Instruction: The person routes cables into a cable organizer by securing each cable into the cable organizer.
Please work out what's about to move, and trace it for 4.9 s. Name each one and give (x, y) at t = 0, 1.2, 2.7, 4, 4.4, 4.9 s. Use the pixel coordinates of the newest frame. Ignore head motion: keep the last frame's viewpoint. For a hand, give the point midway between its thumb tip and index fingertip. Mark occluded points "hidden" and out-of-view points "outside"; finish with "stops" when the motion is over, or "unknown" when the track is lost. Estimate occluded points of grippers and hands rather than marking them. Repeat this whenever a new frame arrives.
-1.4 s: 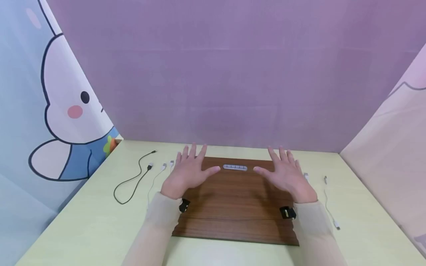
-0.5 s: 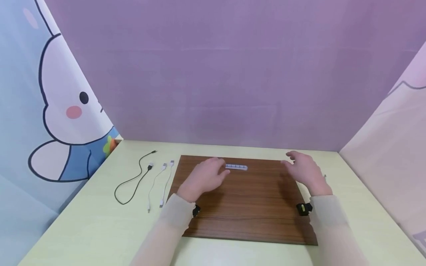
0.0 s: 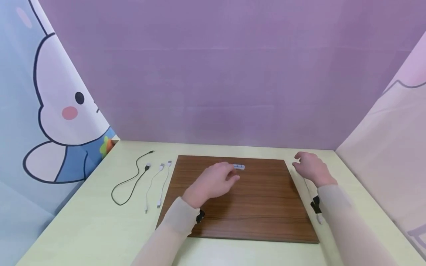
short white USB cable: (310, 195) (310, 195) (303, 195) (275, 183) (264, 183) (250, 180)
left hand: (235, 179) (265, 183) (294, 198) (283, 202) (270, 201) (252, 199)
right hand: (294, 161) (302, 177) (296, 169) (280, 163) (268, 162) (253, 158)

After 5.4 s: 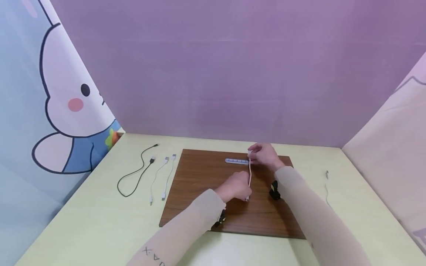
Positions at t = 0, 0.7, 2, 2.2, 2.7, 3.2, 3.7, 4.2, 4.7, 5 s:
short white USB cable: (250, 177) (243, 173) stops
right hand: (247, 153) (241, 152) (240, 154) (239, 154) (240, 154) (239, 154) (240, 156) (241, 155) (257, 155) (269, 163)

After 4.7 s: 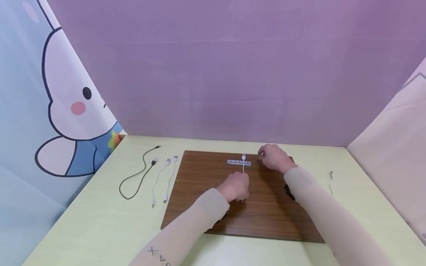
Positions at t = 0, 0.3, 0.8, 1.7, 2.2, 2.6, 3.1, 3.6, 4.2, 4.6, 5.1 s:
short white USB cable: (331, 192) (331, 192) (331, 192) (331, 192) (335, 200) (328, 193) (315, 191) (303, 187) (290, 188) (276, 188) (264, 178)
left hand: (243, 196) (243, 196) (243, 196) (243, 195) (243, 195) (242, 195) (242, 196) (241, 194) (242, 194) (260, 194) (269, 197)
right hand: (259, 156) (270, 163) (297, 167) (332, 176) (329, 175) (314, 170) (298, 167) (285, 165) (270, 167) (260, 165) (254, 155)

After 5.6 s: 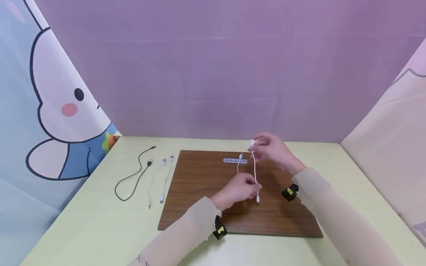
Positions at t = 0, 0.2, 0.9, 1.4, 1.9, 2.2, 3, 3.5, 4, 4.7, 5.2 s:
short white USB cable: (255, 171) (254, 168) (250, 168) (247, 170) (245, 169) (244, 169) (243, 169) (244, 169) (245, 170) (243, 173) (245, 166)
left hand: (259, 189) (257, 185) (252, 187) (250, 188) (248, 187) (247, 190) (246, 190) (248, 191) (249, 194) (251, 198) (251, 197)
right hand: (250, 145) (251, 141) (248, 140) (245, 145) (242, 150) (242, 152) (241, 154) (241, 154) (242, 155) (241, 162) (235, 175)

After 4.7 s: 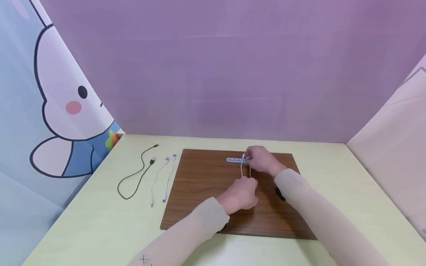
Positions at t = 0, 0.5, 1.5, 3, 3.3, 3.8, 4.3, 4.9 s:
short white USB cable: (168, 178) (168, 178) (168, 178) (168, 178) (168, 178) (171, 198) (172, 197) (174, 192)
left hand: (254, 198) (254, 197) (193, 159) (171, 161) (172, 158) (173, 159) stops
right hand: (244, 162) (238, 175) (239, 189) (240, 199) (240, 199) (240, 197) (239, 196) (240, 192)

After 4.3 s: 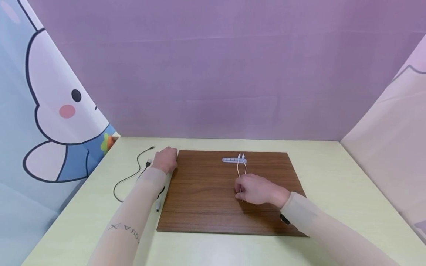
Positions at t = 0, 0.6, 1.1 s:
short white USB cable: (161, 198) (161, 192) (168, 182)

